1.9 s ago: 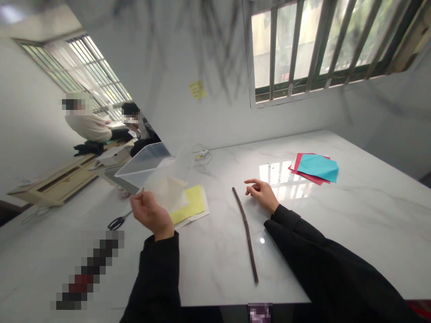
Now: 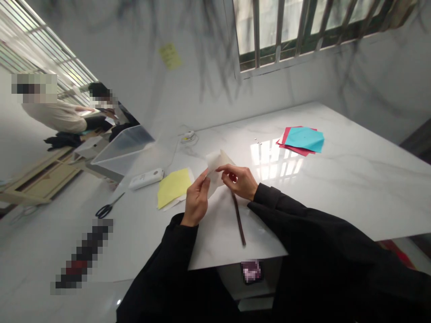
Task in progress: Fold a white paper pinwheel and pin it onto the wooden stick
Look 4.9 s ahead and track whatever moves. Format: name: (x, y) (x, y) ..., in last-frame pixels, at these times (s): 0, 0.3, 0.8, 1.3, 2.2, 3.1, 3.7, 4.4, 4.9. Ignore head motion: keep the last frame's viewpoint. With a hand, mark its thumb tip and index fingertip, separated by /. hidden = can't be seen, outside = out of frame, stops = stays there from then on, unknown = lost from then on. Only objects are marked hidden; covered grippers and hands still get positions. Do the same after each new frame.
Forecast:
white paper sheet: (218, 172) (216, 175) (217, 175) (197, 180) (173, 187) (170, 191) stops
left hand: (210, 177)/(212, 171) (220, 187)/(215, 172) (215, 176)/(215, 166) unknown
right hand: (224, 177)/(215, 173) (222, 177)/(216, 158) (219, 188)/(211, 160) (221, 187)/(214, 163) (232, 174)/(226, 163) (289, 142)/(294, 133) (296, 143)/(293, 140) (288, 145)/(290, 140) (289, 144)/(290, 140)

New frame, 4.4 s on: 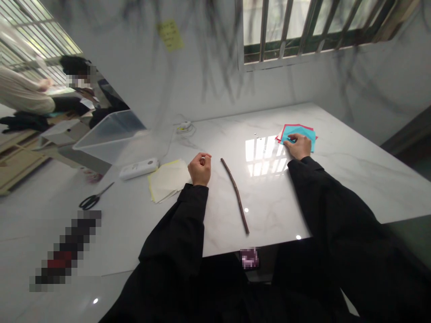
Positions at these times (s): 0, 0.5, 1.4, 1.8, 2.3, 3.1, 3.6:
blue paper sheet: (299, 137) (299, 138) (292, 136) (293, 133) (288, 130) (237, 157) (233, 159)
left hand: (207, 157)/(211, 159) (210, 156)/(214, 159) (216, 157)/(219, 160) (222, 159)/(226, 163) (226, 160)/(229, 160) (225, 153)/(227, 148) (227, 156)/(225, 150)
right hand: (286, 141)/(288, 136) (286, 141)/(288, 136) (288, 138)/(289, 135) (298, 131)/(298, 129) (295, 128)/(293, 126) (247, 146)/(250, 143) (241, 154)/(244, 149)

